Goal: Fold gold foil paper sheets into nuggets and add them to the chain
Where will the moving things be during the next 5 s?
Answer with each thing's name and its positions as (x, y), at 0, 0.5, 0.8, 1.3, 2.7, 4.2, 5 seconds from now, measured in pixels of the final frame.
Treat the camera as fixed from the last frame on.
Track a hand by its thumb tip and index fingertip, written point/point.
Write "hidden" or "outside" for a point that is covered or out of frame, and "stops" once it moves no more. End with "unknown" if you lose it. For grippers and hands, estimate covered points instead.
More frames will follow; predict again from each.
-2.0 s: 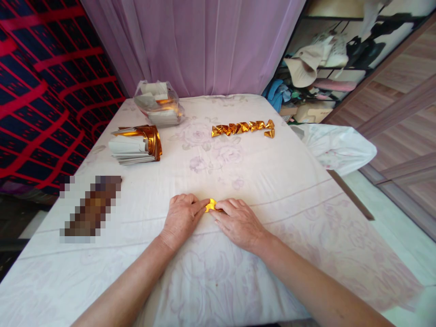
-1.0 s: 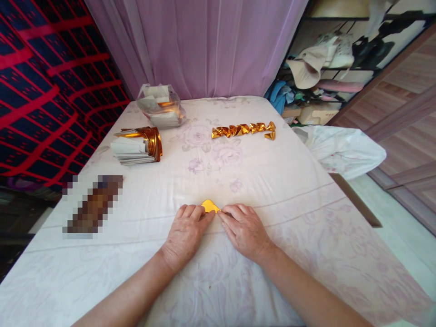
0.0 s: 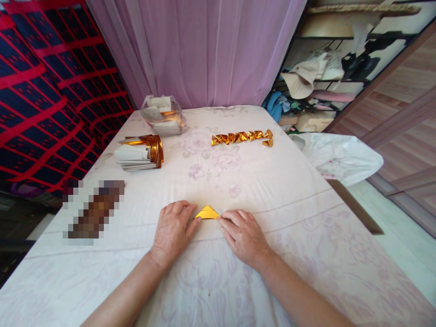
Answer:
folded gold foil sheet: (208, 213) (209, 213) (212, 215) (217, 216) (209, 217) stops
left hand: (197, 217)/(197, 208) (206, 214)/(211, 205) (208, 215)/(209, 212) (211, 222)/(216, 224) (202, 237)/(213, 231) (203, 240)/(211, 236) (204, 239)/(210, 238)
right hand: (224, 227)/(216, 220) (225, 227)/(216, 220) (233, 220)/(222, 214) (230, 218)/(221, 216) (216, 225)/(214, 227) (221, 223)/(218, 224) (227, 221)/(220, 222)

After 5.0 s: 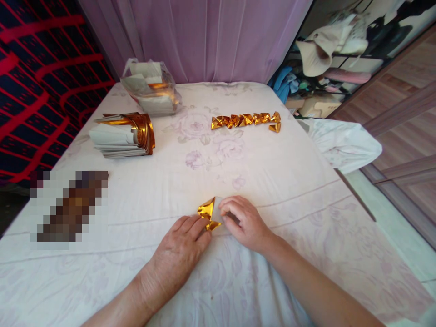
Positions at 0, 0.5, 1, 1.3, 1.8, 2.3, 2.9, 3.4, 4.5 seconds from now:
left hand: (204, 237)/(211, 234) (209, 225)/(211, 224) (199, 219)/(204, 217) (205, 231)/(207, 221) (214, 246)/(218, 221) (214, 246)/(218, 219) (216, 244)/(216, 219) (213, 245)/(217, 222) (199, 219)/(202, 211)
right hand: (229, 216)/(222, 218) (238, 210)/(223, 203) (223, 219)/(217, 221) (219, 218)/(217, 216) (222, 216)/(220, 217) (223, 213)/(220, 217) (223, 212)/(220, 216) (223, 212)/(220, 216) (218, 223)/(215, 219)

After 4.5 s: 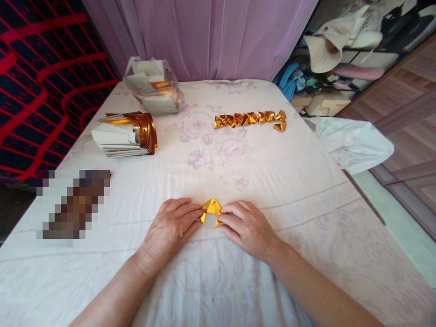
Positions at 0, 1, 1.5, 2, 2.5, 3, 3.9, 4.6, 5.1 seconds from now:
folded gold foil sheet: (211, 213) (212, 207) (210, 205) (209, 204) (208, 202) (209, 204) (210, 199) (210, 202) (210, 204)
left hand: (201, 220)/(204, 212) (201, 215)/(203, 212) (199, 209)/(197, 210) (198, 207)/(196, 208) (198, 204)/(196, 204) (196, 203)/(201, 203) (202, 204)/(200, 203) (199, 204)/(198, 204) (201, 204)/(198, 208)
right hand: (220, 224)/(217, 221) (224, 215)/(222, 218) (223, 208)/(223, 211) (223, 205)/(224, 208) (215, 210)/(207, 205) (224, 211)/(215, 208) (221, 204)/(217, 199) (222, 202)/(219, 202) (223, 202)/(222, 209)

